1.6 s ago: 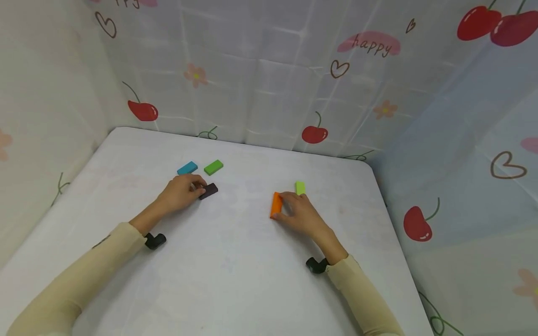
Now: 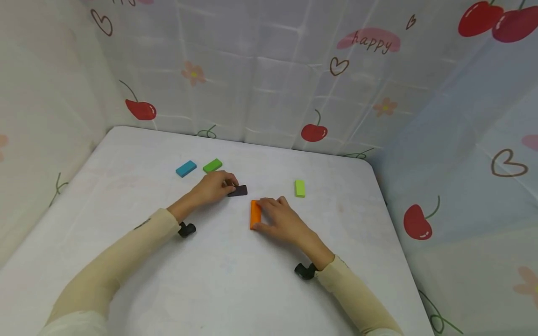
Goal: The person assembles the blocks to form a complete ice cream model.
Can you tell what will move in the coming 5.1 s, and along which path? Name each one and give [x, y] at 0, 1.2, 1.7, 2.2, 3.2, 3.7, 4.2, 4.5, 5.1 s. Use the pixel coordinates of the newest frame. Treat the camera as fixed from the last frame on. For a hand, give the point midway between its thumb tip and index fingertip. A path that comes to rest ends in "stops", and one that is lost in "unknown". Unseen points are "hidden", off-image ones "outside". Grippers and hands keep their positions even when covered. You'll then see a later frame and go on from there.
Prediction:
black block: [238, 191] [250, 194] [249, 194] [249, 195] [249, 200] stops
left hand: [239, 187] [251, 190] [250, 191] [248, 190] [249, 198] [249, 199] [249, 198] [241, 190] [212, 164]
right hand: [257, 215] [249, 221] [259, 194] [255, 190] [256, 198] [250, 212] [250, 215] stops

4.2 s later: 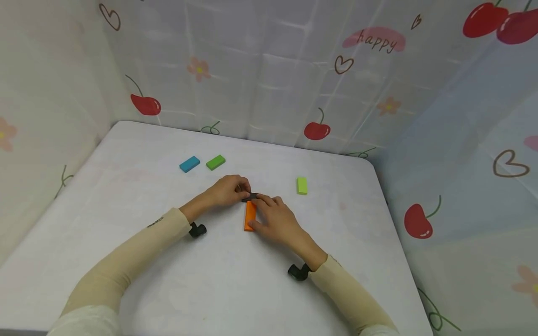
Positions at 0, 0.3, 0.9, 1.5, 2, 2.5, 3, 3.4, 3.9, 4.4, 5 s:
green block: [215, 162] [215, 162] [217, 162] [217, 162] [224, 163] [235, 168] [246, 173] [252, 177] [255, 182] [255, 187] [254, 188]
left hand: [251, 195] [244, 186] [215, 161] [216, 161] [222, 162] [235, 166] [246, 171] [251, 175] [254, 180] [255, 184] [254, 186]

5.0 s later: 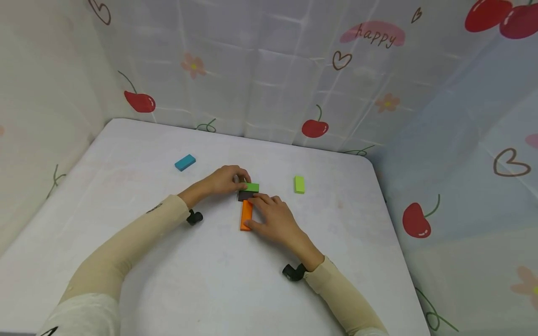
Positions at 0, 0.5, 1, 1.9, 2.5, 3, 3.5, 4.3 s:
left hand: [250, 185] [250, 186] [250, 186] [249, 184] [194, 154] [181, 159] [183, 160] [191, 158]

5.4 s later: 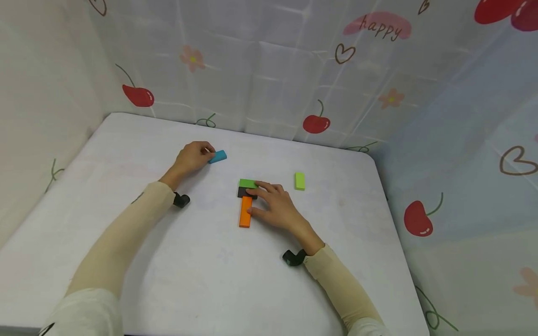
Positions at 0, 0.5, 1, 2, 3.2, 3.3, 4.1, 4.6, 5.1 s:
blue block: [217, 157] [234, 163] [244, 166] [249, 173] stops
left hand: [216, 153] [233, 159] [244, 163] [250, 170] [250, 173] [250, 173] [251, 193] [250, 197] [250, 198]
right hand: [250, 200] [250, 200] [250, 201] [250, 201] [250, 200] [250, 200] [249, 200] [250, 200] [278, 184]

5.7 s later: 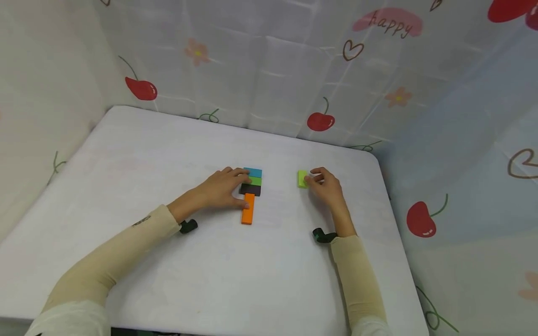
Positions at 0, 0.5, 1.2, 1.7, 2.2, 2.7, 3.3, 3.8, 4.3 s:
lime yellow block: [302, 178] [301, 178] [294, 175] [286, 170] [276, 167] [268, 165] [259, 163] [254, 163] [252, 164]
right hand: [310, 175] [307, 177] [300, 172] [293, 168] [282, 164] [274, 162] [265, 160] [259, 159] [256, 161]

